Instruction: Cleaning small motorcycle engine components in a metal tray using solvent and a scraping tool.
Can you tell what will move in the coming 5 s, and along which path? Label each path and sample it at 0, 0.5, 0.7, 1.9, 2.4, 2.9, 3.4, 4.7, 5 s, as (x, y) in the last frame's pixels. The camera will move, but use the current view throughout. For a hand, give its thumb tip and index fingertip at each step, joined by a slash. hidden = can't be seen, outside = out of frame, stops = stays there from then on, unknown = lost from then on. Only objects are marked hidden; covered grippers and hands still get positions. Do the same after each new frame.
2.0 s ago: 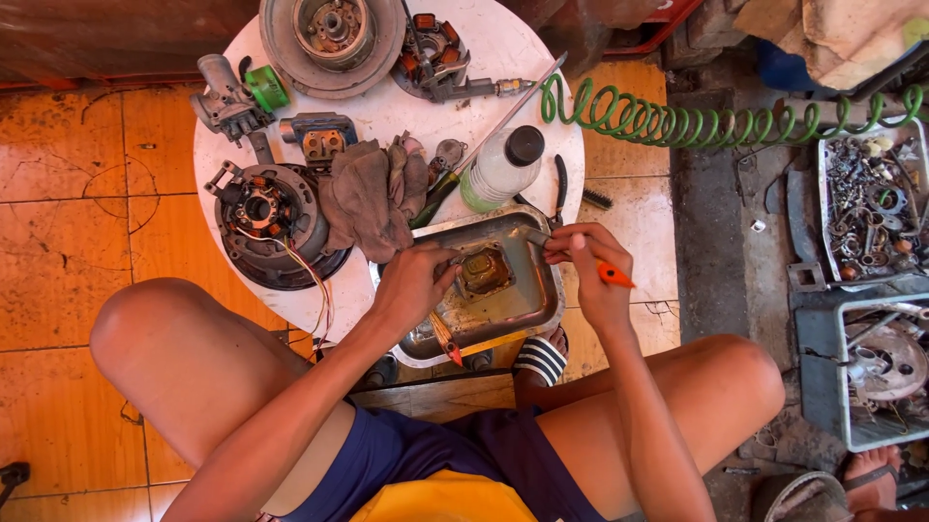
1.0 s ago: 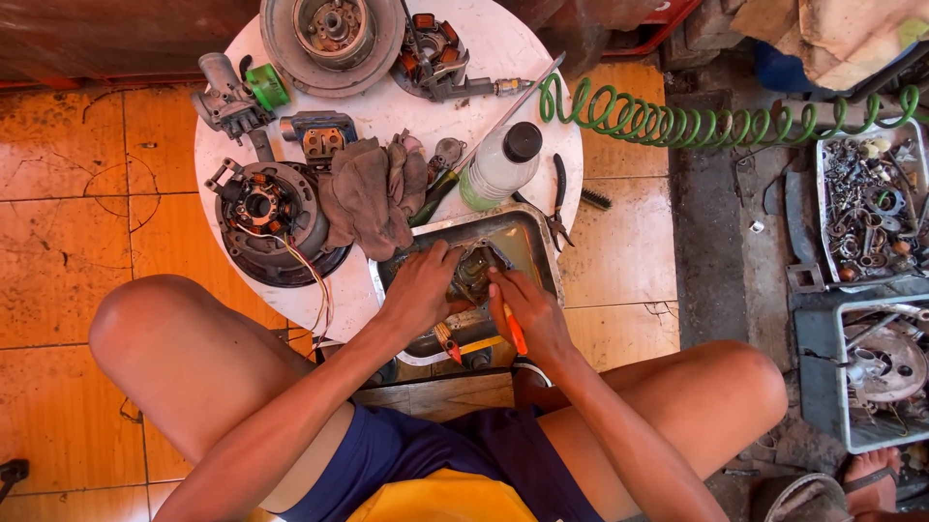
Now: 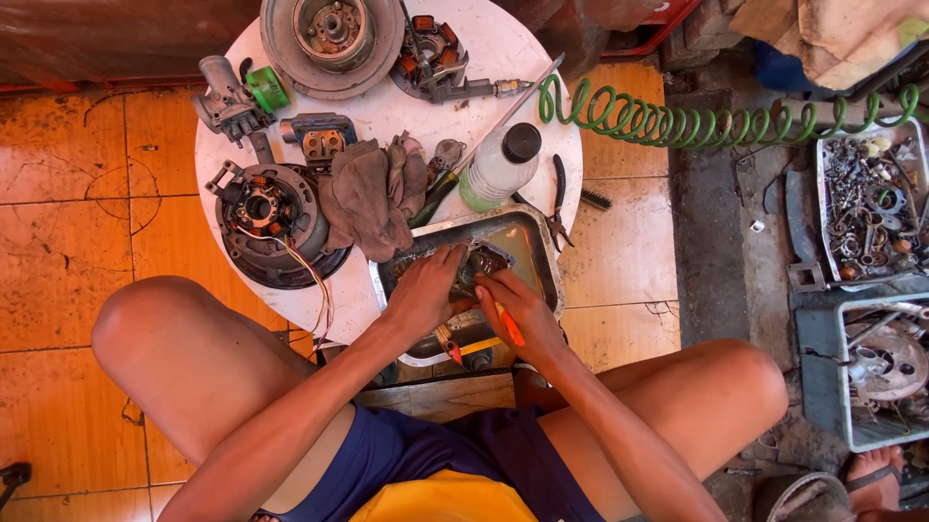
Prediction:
orange-handled brush: (499, 307) (508, 306) (510, 303) (553, 272) (503, 301) (505, 301) (509, 302) (496, 312) (497, 308)
left hand: (472, 307)/(462, 249) (473, 306)/(463, 248) (471, 307)/(463, 249) (471, 312)/(480, 228) (484, 318)/(473, 226) (471, 324)/(469, 225) (473, 319)/(467, 222) (473, 313)/(471, 235) (476, 311)/(472, 233)
right hand: (477, 291)/(471, 280) (487, 283)/(475, 276) (485, 284)/(473, 283) (543, 254)/(534, 276) (482, 280)/(474, 271) (480, 279)/(467, 274) (488, 276)/(473, 270) (480, 290)/(479, 282) (479, 288)/(475, 280)

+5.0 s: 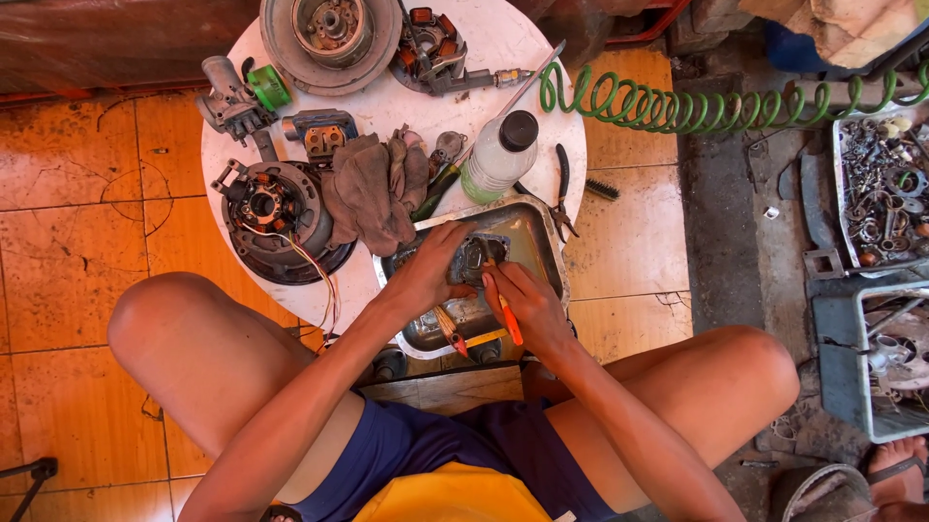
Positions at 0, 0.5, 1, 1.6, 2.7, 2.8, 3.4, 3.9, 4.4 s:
orange-handled brush: (502, 299) (503, 296) (507, 297) (502, 293) (514, 299) (505, 296) (501, 280) (503, 265) (496, 266)
left hand: (481, 303)/(477, 225) (476, 302)/(476, 228) (483, 299)/(478, 225) (484, 297)/(479, 226) (484, 304)/(461, 234) (481, 302)/(460, 238) stops
right hand: (483, 279)/(480, 271) (484, 276)/(481, 271) (492, 274)/(490, 269) (490, 272)/(487, 269) (493, 280)/(493, 284) (487, 276)/(486, 276) (481, 262)/(490, 279) (482, 245)/(496, 273) (479, 250)/(495, 277)

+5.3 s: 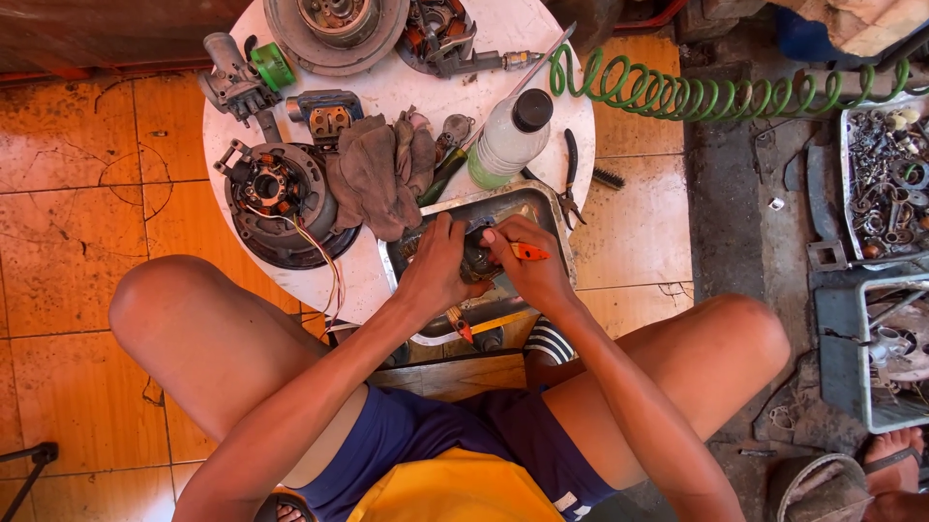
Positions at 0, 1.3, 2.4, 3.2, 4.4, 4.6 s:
orange-handled brush: (512, 249) (511, 246) (572, 225) (499, 295) (510, 291) (508, 299)
left hand: (485, 291)/(467, 231) (485, 294)/(467, 231) (497, 299)/(454, 234) (482, 291)/(482, 213) (487, 291)/(482, 218) (486, 293)/(482, 220)
right hand: (489, 229)/(491, 256) (491, 226)/(504, 257) (568, 195)/(550, 224) (483, 276)/(484, 272) (490, 275)/(491, 276) (491, 278)/(491, 280)

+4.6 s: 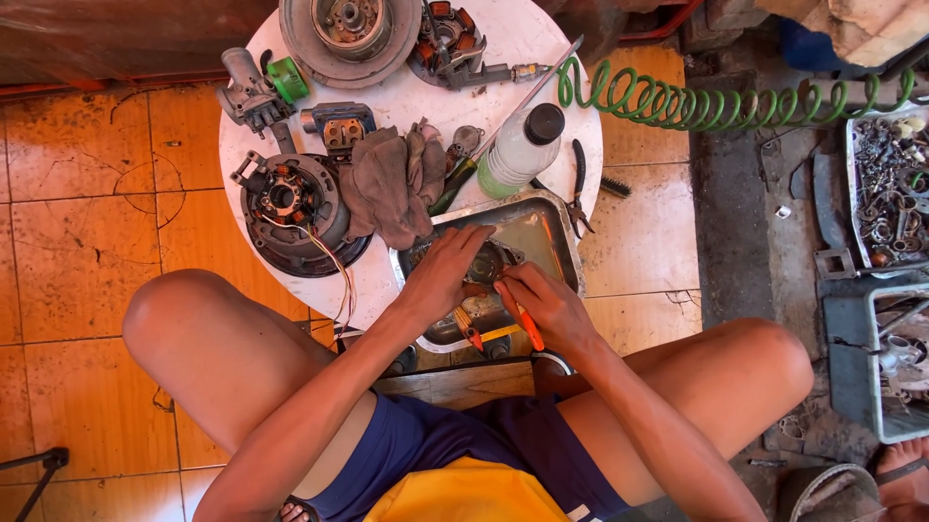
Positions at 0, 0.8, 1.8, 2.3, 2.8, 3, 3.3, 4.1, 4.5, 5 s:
orange-handled brush: (518, 307) (574, 269) (566, 272) (587, 265) (561, 299) (532, 285) (527, 294) (533, 280) (521, 282) (526, 285)
left hand: (495, 302)/(492, 229) (484, 302)/(487, 236) (494, 303)/(480, 249) stops
right hand: (501, 287)/(501, 288) (556, 247)/(547, 271) (553, 246)/(539, 266) (581, 234)/(557, 262) (536, 271)/(524, 286) (510, 263)/(503, 274) (502, 271)/(491, 284) (506, 263)/(503, 280) (497, 268)/(498, 281) (499, 274)/(496, 278)

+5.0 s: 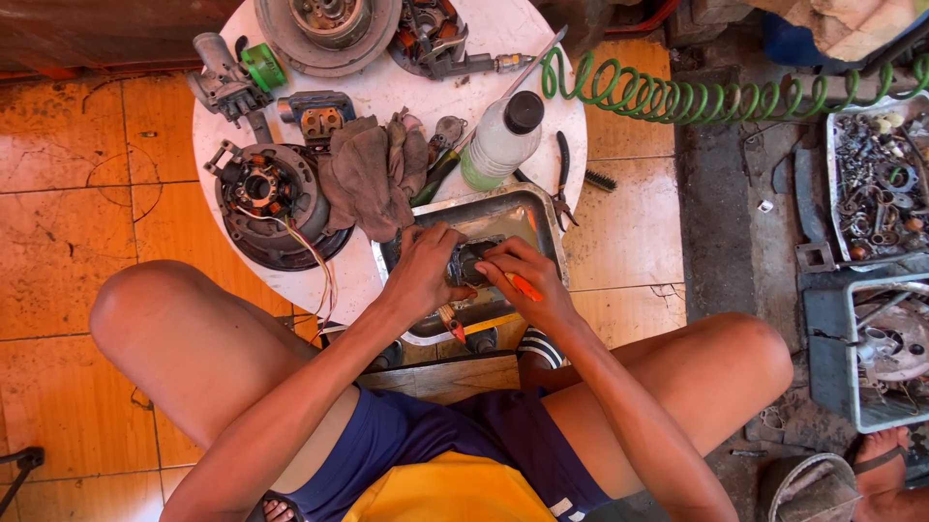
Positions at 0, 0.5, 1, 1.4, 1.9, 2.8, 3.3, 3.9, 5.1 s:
orange-handled brush: (509, 277) (507, 281) (496, 265) (514, 258) (504, 269) (517, 264) (518, 266) (517, 268) (564, 252)
left hand: (474, 293)/(465, 242) (477, 293)/(464, 241) (473, 299)/(462, 247) (477, 307)/(464, 258) (481, 307)/(466, 263) (479, 306)/(467, 267) (478, 304)/(467, 262) (479, 301)/(467, 262) (479, 295)/(458, 251)
right hand: (483, 266)/(479, 271) (482, 268)/(492, 275) (478, 253)/(490, 271) (490, 239)/(492, 271) (480, 253)/(482, 275) (498, 243)/(497, 273) (495, 246)/(492, 280) (495, 247)/(495, 280) (556, 222)/(538, 251)

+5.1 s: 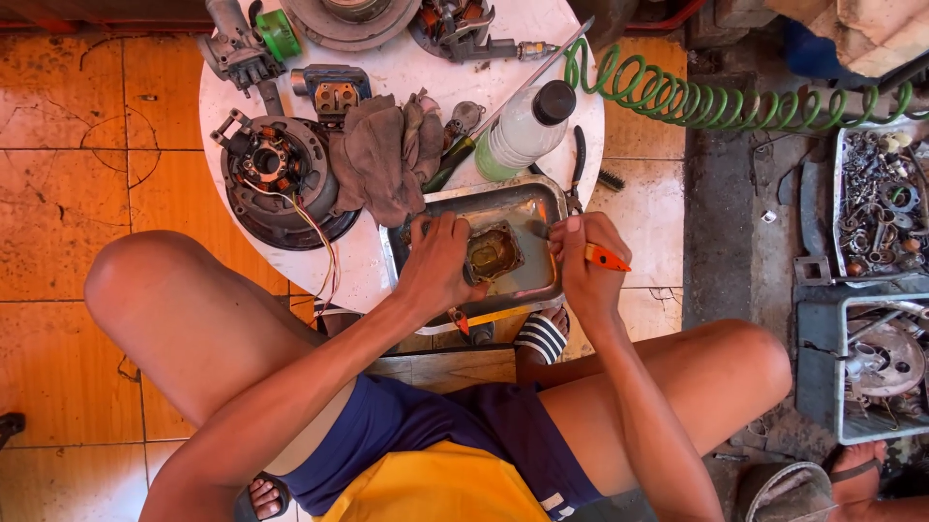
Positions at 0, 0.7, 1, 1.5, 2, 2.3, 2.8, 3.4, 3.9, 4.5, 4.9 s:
orange-handled brush: (579, 248) (554, 266) (499, 271) (541, 255) (560, 261) (555, 277) (537, 258) (581, 243) (568, 257) (568, 250) (575, 250)
left hand: (485, 286)/(467, 239) (484, 288)/(466, 239) (482, 282)/(468, 234) (483, 284)/(467, 241) (468, 292)/(459, 253) (465, 294)/(456, 249) (458, 294)/(440, 247) (459, 291)/(452, 248) (473, 286)/(470, 266) (483, 281)/(476, 272) (481, 256)/(473, 252)
right hand: (574, 217)/(552, 245) (530, 241)/(525, 261) (486, 254)/(500, 269) (523, 234)/(524, 261) (545, 238)/(533, 258) (541, 247)/(514, 266) (531, 231)/(506, 255) (584, 211)/(557, 235) (553, 234)/(541, 253) (556, 228)/(543, 246) (558, 227)/(550, 242)

